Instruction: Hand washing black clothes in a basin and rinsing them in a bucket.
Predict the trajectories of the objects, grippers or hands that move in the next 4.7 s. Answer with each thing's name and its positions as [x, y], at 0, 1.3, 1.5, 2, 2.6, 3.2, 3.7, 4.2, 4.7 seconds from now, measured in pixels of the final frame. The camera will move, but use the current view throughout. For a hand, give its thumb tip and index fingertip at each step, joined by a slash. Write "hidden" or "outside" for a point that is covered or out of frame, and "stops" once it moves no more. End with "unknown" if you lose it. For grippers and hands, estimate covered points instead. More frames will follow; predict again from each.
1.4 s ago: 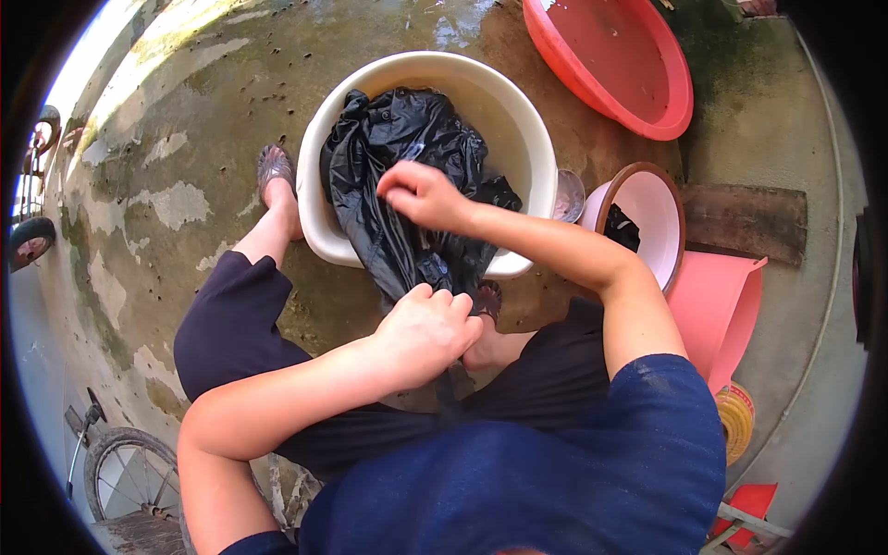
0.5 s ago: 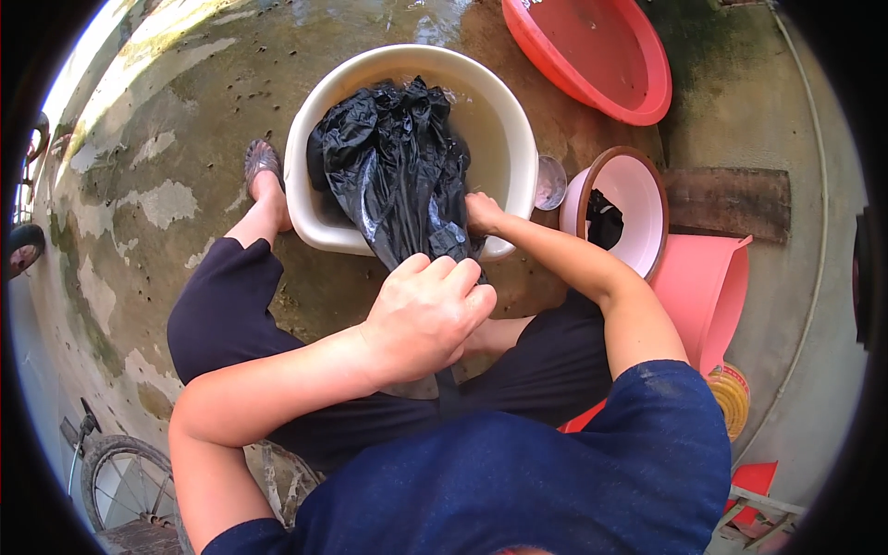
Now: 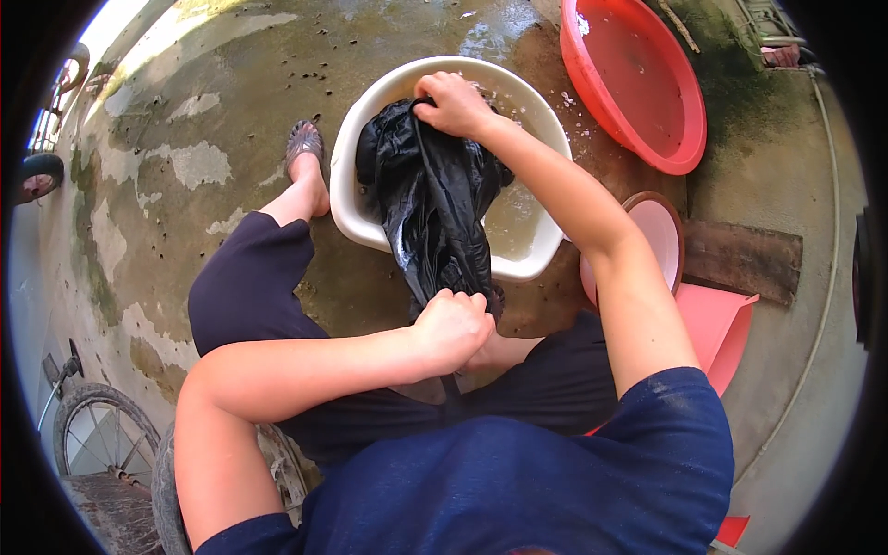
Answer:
black garment: [437, 201] [446, 159] [459, 166] [452, 173] [455, 172] [444, 176] [445, 171] [451, 169] [531, 84]
left hand: [459, 343]/[464, 334] [449, 241]/[422, 201] [462, 240]/[442, 197] [453, 231]/[427, 197] [446, 224]/[429, 192] [434, 230]/[418, 200] [437, 234]/[425, 206] [444, 226]/[432, 195] [411, 89]/[441, 88]
right hand: [414, 116]/[419, 100] [430, 181]/[439, 183] [458, 132]/[467, 134] [442, 147]/[446, 148] [446, 150]/[454, 151] [426, 147]/[434, 149] [433, 142]/[437, 141] [449, 128]/[453, 129] [647, 48]/[608, 35]

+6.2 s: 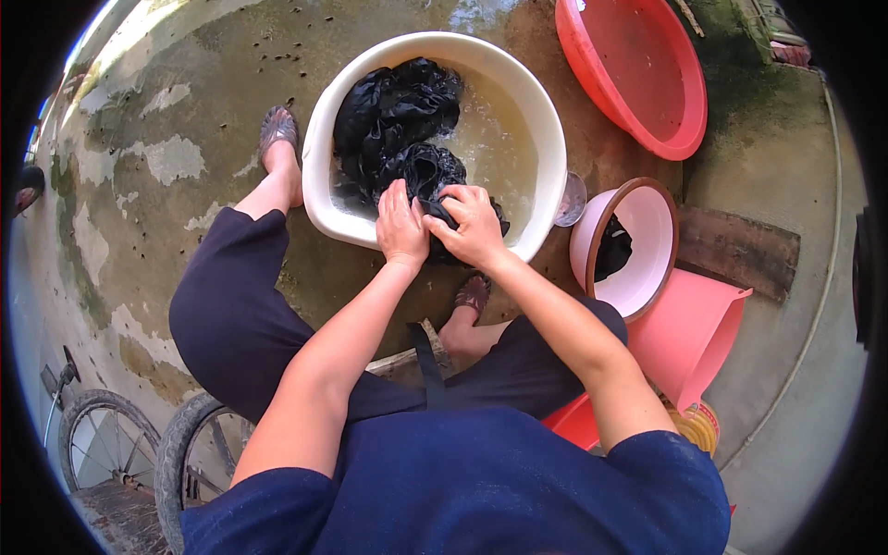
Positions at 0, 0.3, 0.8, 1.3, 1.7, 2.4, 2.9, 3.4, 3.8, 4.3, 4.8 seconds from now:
black garment: [437, 187] [449, 178] [445, 187] [442, 192] [436, 194] [440, 158] [435, 176] [437, 184] [447, 187] [437, 185] [433, 194]
left hand: [418, 202]/[401, 181] [431, 203]/[425, 179] [429, 205]/[418, 180] [431, 207]/[415, 178] [422, 206]/[409, 183] [433, 83]/[433, 93] [441, 147]/[433, 149] [443, 175]/[423, 167] [464, 175]/[451, 181] [447, 145]/[439, 152] [444, 163]/[440, 161]
right hand: [432, 220]/[446, 207] [464, 128]/[475, 129] [431, 150]/[440, 150] [437, 189]/[448, 184] [440, 201]/[448, 187] [480, 136]/[468, 139] [453, 160]/[454, 163] [442, 230]/[453, 202] [447, 214]/[454, 186] [448, 172]/[448, 155] [431, 200]/[442, 168]

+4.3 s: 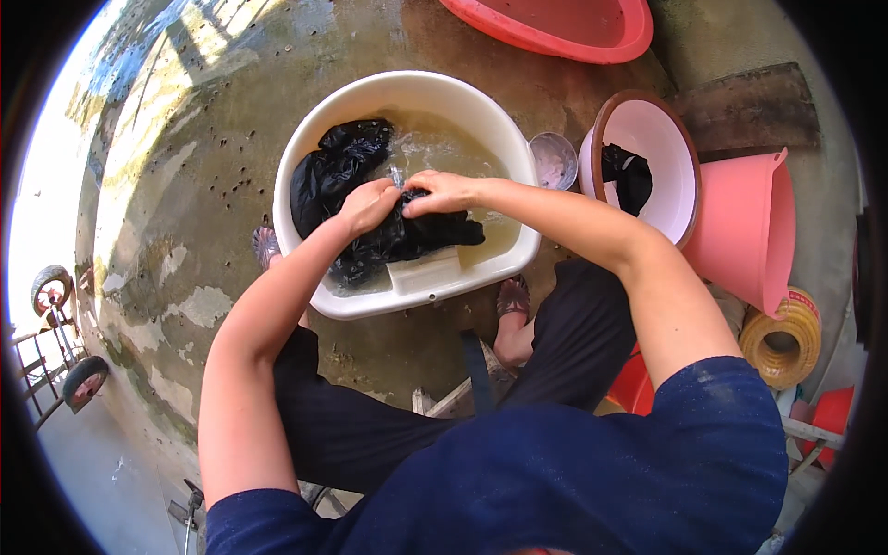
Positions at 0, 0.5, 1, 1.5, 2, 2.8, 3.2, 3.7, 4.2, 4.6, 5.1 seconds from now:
black garment: [409, 229] [409, 239] [414, 247] [412, 245] [416, 232] [391, 178] [402, 122] [431, 171] [445, 150] [438, 172] [424, 229]
left hand: [395, 190]/[397, 196] [402, 207]/[399, 207] [395, 233]/[386, 228] [396, 207]/[391, 204] [408, 248]/[395, 187] [342, 161]/[333, 167] [216, 145]/[220, 129] [380, 192]/[371, 155] [423, 185]/[415, 158] [434, 177]/[426, 184] [401, 220]/[396, 219]
right hand: [408, 215]/[405, 195] [412, 245]/[406, 211] [400, 225]/[394, 203] [399, 204]/[404, 197] [420, 218]/[423, 198] [454, 110]/[466, 121] outside/[496, 9] [468, 144]/[462, 117] [453, 165]/[464, 142] [456, 132]/[449, 131] [422, 242]/[422, 220]

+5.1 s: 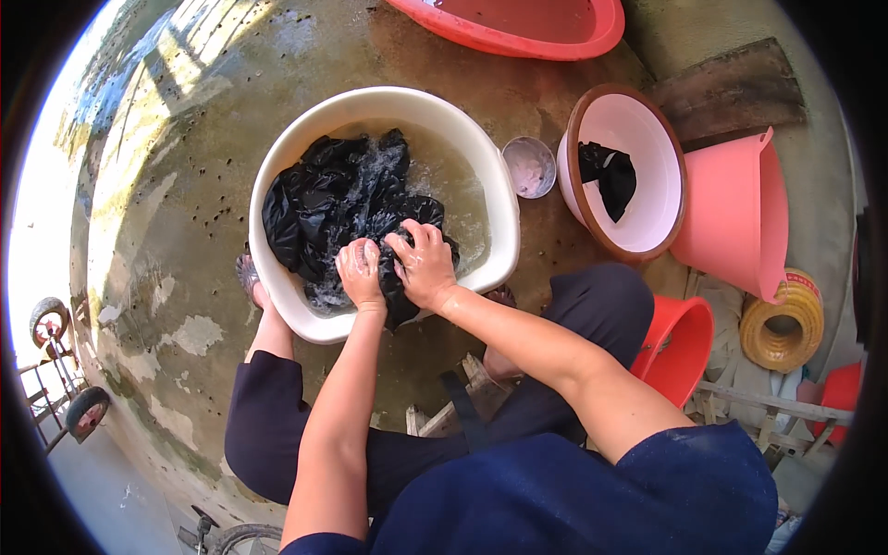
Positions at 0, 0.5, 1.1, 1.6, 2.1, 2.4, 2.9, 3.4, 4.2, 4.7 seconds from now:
black garment: [395, 250] [370, 210] [403, 249] [377, 199] [391, 266] [385, 252] [395, 253] [382, 249] [335, 174] [394, 172]
left hand: [373, 242]/[368, 241] [354, 215]/[351, 205] [393, 236]/[382, 235] [369, 201]/[362, 204] [372, 258]/[369, 258] [354, 211]/[354, 225] [390, 270]/[347, 219] [382, 265]/[360, 234] [138, 219]/[146, 218] [293, 171]/[295, 164]
right hand: [394, 263]/[392, 241] [364, 162]/[382, 149] [401, 249]/[414, 256] [376, 174]/[393, 143] [386, 275]/[400, 269] [368, 208]/[381, 213] [371, 230]/[375, 222] [374, 210]/[380, 210] outside [436, 47]/[426, 32]

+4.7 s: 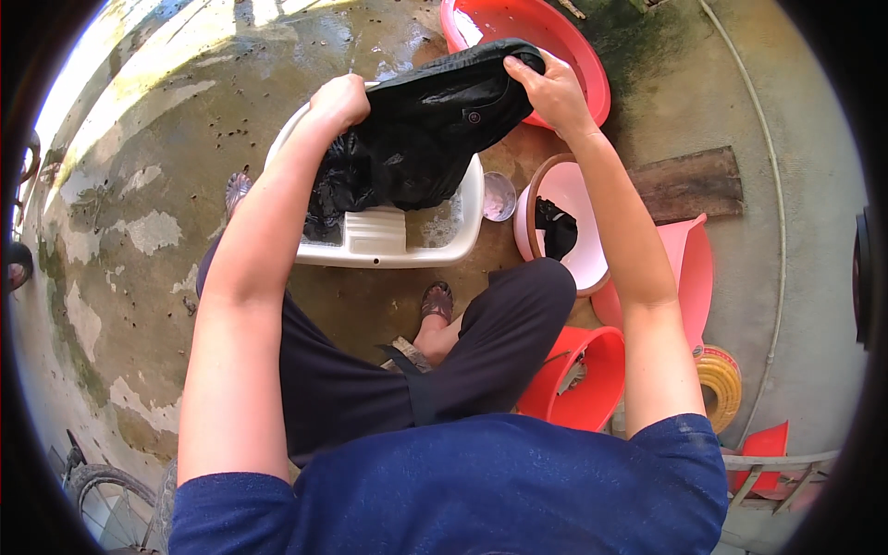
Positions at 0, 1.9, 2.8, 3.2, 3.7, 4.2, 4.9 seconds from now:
black garment: [437, 125] [436, 172] [534, 118] [418, 163] [433, 176] [540, 102] [422, 160]
left hand: [362, 102]/[362, 100] [367, 151]/[358, 139] [369, 135]/[360, 125] [358, 164]/[347, 155] [376, 166]/[364, 157] [383, 154]/[373, 141] [361, 168]/[347, 160]
right hand: [506, 62]/[500, 56] [433, 159]/[437, 157] [652, 36]/[648, 28] [419, 171]/[425, 157] [424, 137]/[431, 133] [693, 21]/[677, 12] [417, 191]/[421, 180]

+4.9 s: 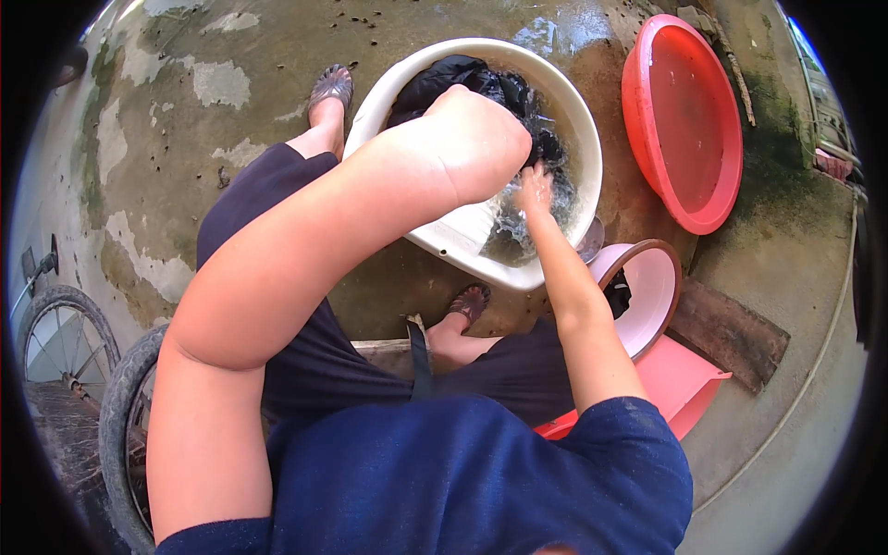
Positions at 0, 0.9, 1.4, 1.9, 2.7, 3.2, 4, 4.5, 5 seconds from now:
black garment: [538, 160] [787, 170] [586, 157] [594, 162] [602, 141] [583, 160] [603, 108] [559, 183] [572, 129]
left hand: [495, 172]/[484, 152] [625, 163]/[644, 87] [615, 130]/[622, 107] [569, 51]/[532, 43] [570, 13]/[620, 47] [554, 159]/[553, 151] outside/[588, 14] [582, 190]/[596, 165] [537, 93]/[529, 122]

